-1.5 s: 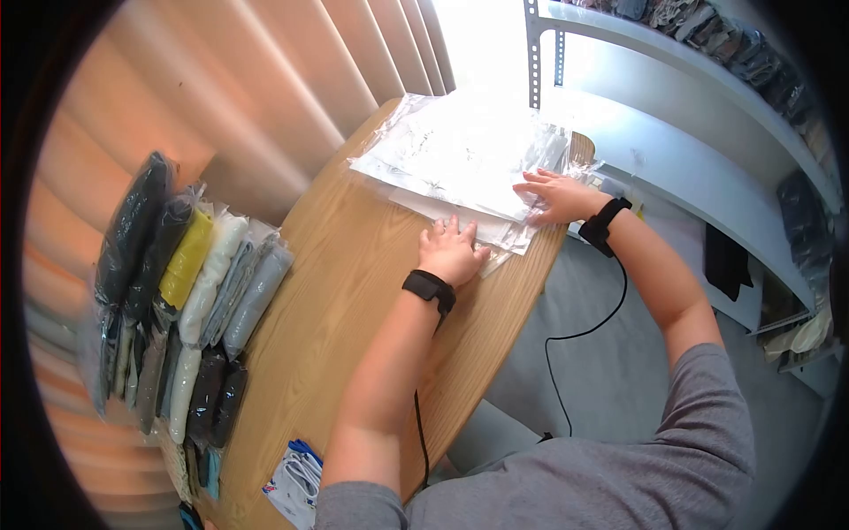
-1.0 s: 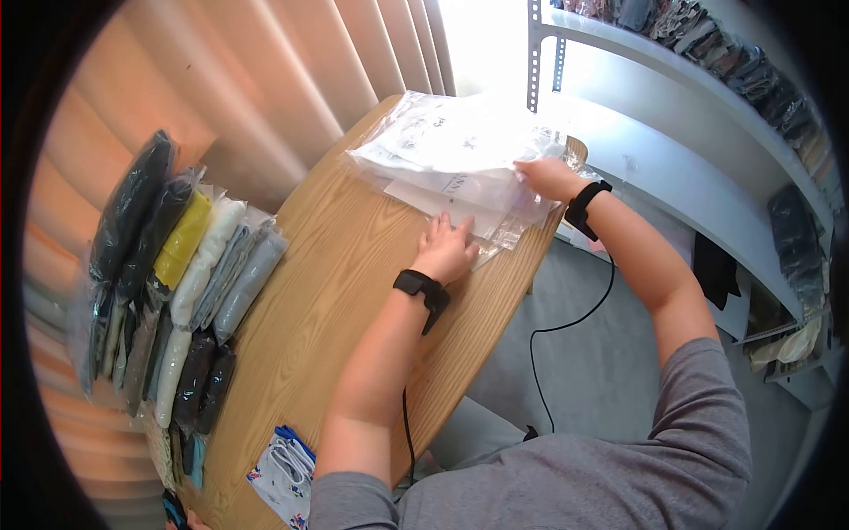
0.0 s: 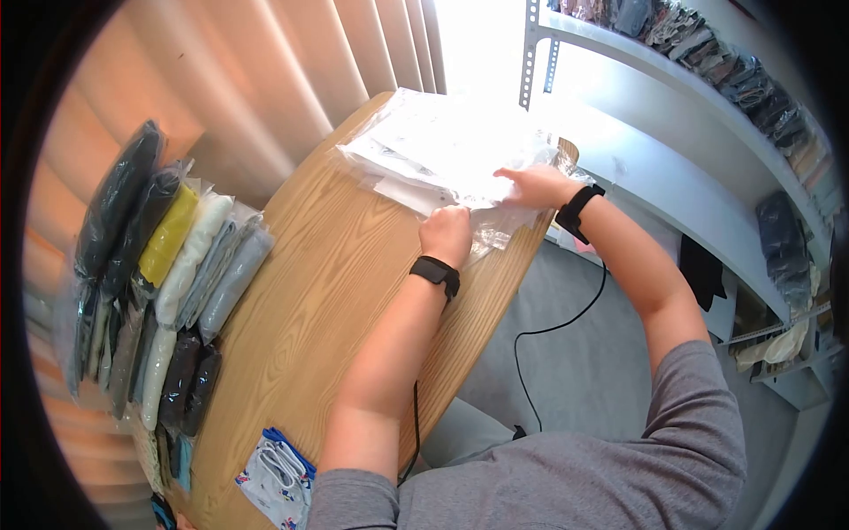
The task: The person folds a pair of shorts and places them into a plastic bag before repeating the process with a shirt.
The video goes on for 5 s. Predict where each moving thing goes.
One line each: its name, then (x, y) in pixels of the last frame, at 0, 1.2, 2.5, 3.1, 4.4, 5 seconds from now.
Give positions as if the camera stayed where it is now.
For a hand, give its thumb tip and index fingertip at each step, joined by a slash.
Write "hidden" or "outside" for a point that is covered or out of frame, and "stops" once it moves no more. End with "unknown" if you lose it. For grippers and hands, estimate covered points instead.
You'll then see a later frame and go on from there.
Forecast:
frosted SDIBANNY zip bag: (431, 196) (365, 372) (343, 466) (339, 460) outside outside
stack of clear plastic bags: (451, 148) (447, 165) (440, 168) stops
left hand: (463, 220)/(460, 223) (383, 444)/(380, 424) (399, 447)/(395, 451) (397, 440)/(398, 439) outside/(304, 524) outside
right hand: (506, 199)/(504, 178) (477, 267)/(462, 233) (424, 411)/(428, 414) (415, 421)/(413, 420) (390, 462)/(385, 458) (250, 469)/(264, 452)

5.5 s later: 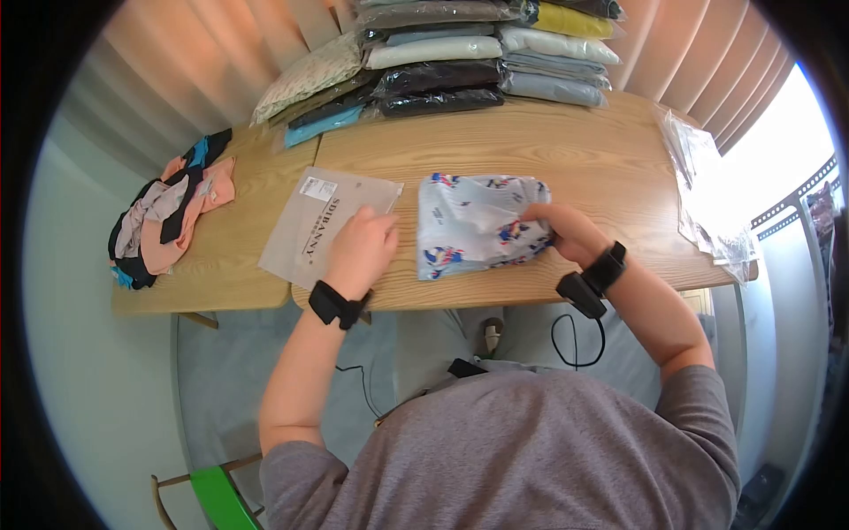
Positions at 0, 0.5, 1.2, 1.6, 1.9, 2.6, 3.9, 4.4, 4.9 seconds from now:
frosted SDIBANNY zip bag: (325, 228) (341, 229) (341, 229) (341, 229) (341, 229) (327, 226) (449, 194) (469, 163) (466, 188)
light blue printed shorts: (482, 224) (507, 234) (512, 222) (509, 220) (509, 221) (513, 236) (501, 276) (524, 246) (507, 263)
left hand: (390, 233)/(391, 223) (474, 232)/(471, 230) (532, 252)/(530, 215) (517, 236)/(509, 207) (522, 239)/(517, 210) (391, 274)/(379, 246) (458, 264)/(481, 217) (499, 239)/(529, 199) (474, 222)/(503, 196)
right hand: (522, 216)/(514, 213) (556, 224)/(543, 219) (539, 233)/(545, 212) (537, 232)/(538, 193) (537, 221)/(526, 226) (524, 228)/(517, 221) (517, 286)/(507, 262) (535, 220)/(518, 210) (529, 245)/(517, 248)

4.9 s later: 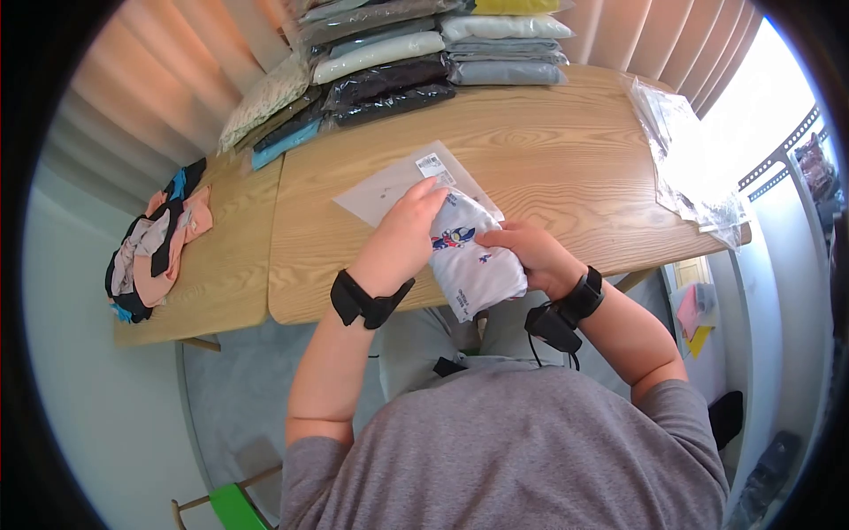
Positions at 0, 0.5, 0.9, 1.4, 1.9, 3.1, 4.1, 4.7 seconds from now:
frosted SDIBANNY zip bag: (405, 189) (440, 172) (481, 136) (478, 180) (466, 199) (477, 202) (465, 202) (476, 202)
light blue printed shorts: (472, 257) (459, 215) (481, 194) (475, 191) (463, 212) (472, 201) (465, 197) (475, 194)
left hand: (418, 222)/(445, 191) (479, 240)/(508, 208) (438, 207)/(432, 192) (458, 255)/(448, 258) (446, 262)/(442, 264) (450, 278)/(444, 284) stops
right hand: (479, 238)/(469, 242) (460, 227)/(459, 213) (487, 183)/(491, 152) (475, 173)/(478, 164) (450, 207)/(457, 200) (447, 241)/(445, 227) (430, 211)/(435, 203) (456, 233)/(454, 220)

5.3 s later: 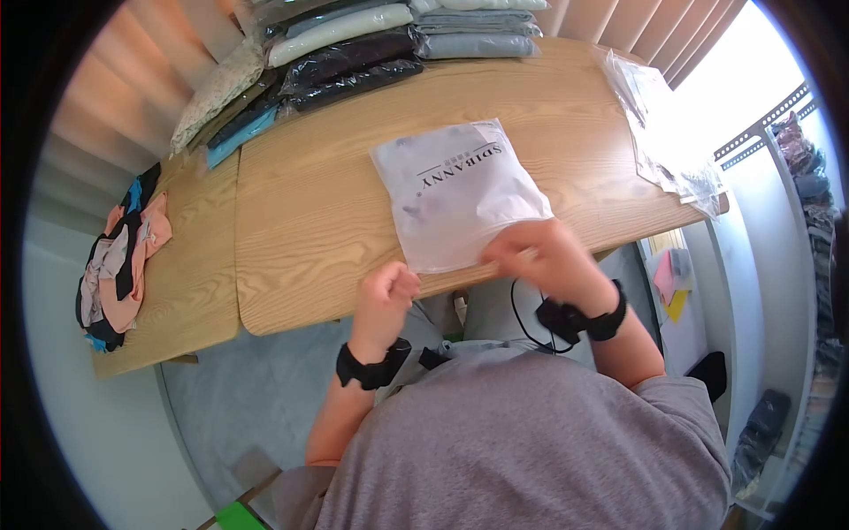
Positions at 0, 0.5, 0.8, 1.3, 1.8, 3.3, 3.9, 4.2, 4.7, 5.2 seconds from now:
frosted SDIBANNY zip bag: (460, 193) (462, 204) (469, 212) (467, 213) (456, 201) (445, 197) (439, 204) (446, 197) (443, 228) (437, 224)
light blue printed shorts: (455, 179) (457, 189) (465, 199) (466, 198) (463, 222) (440, 186) (439, 186) (443, 184) (435, 210) (433, 217)
left hand: (416, 272)/(416, 279) (407, 263)/(405, 283) (393, 269)/(381, 276) (499, 266)/(512, 243) (404, 206)/(394, 168) (423, 265)/(450, 249) (509, 265)/(510, 257) (429, 271)/(426, 267) (381, 316)/(388, 267) (384, 281)/(392, 278)
right hand: (493, 258)/(492, 259) (545, 222)/(550, 203) (552, 248)/(547, 229) (549, 259)/(549, 249) (516, 188)/(505, 174) (544, 251)/(531, 232) (521, 258)/(520, 251) (528, 258)/(530, 252) (532, 253)/(512, 217) (512, 248)/(504, 244)

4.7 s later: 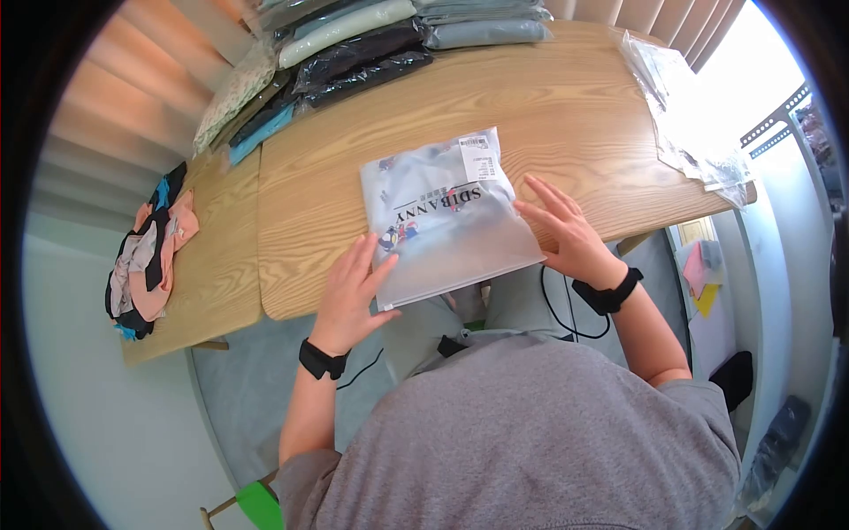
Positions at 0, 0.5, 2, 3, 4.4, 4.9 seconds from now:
frosted SDIBANNY zip bag: (448, 216) (441, 212) (408, 181) (415, 176) (412, 222) (424, 228)
light blue printed shorts: (440, 199) (437, 206) (410, 182) (416, 177) (407, 212) (420, 211)
left hand: (391, 303)/(394, 255) (391, 269)/(402, 265) (427, 218)/(412, 170) unknown
right hand: (542, 240)/(517, 203) (520, 236)/(513, 231) (444, 211)/(422, 178) (445, 215)/(431, 187) (523, 248)/(512, 207) (527, 244)/(501, 229)

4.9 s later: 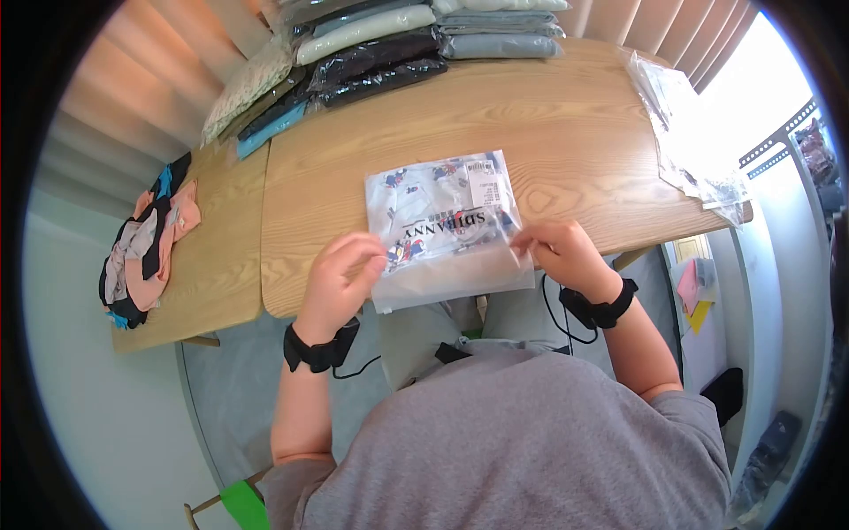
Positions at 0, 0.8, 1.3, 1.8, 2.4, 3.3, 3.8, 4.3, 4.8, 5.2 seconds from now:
frosted SDIBANNY zip bag: (446, 228) (448, 249) (444, 257) (378, 257) (318, 212) (246, 70) stops
light blue printed shorts: (442, 212) (445, 235) (440, 241) (388, 282) (334, 240) (244, 76) stops
left hand: (387, 262)/(382, 257) (398, 329)/(418, 276) (368, 301)/(389, 271) (280, 248)/(314, 241) (270, 288)/(267, 280) (300, 297)/(299, 312) (258, 294)/(264, 300) (169, 285)/(148, 278) (161, 278)/(147, 262) (147, 266)/(135, 259)
right hand: (535, 252)/(510, 236) (511, 295)/(492, 249) (531, 278)/(501, 250) (433, 264)/(431, 237) (344, 208)/(344, 183) (262, 88)/(250, 81) (288, 176)/(297, 185) (349, 171)/(347, 178) (359, 157)/(354, 169) (353, 159)/(347, 170)

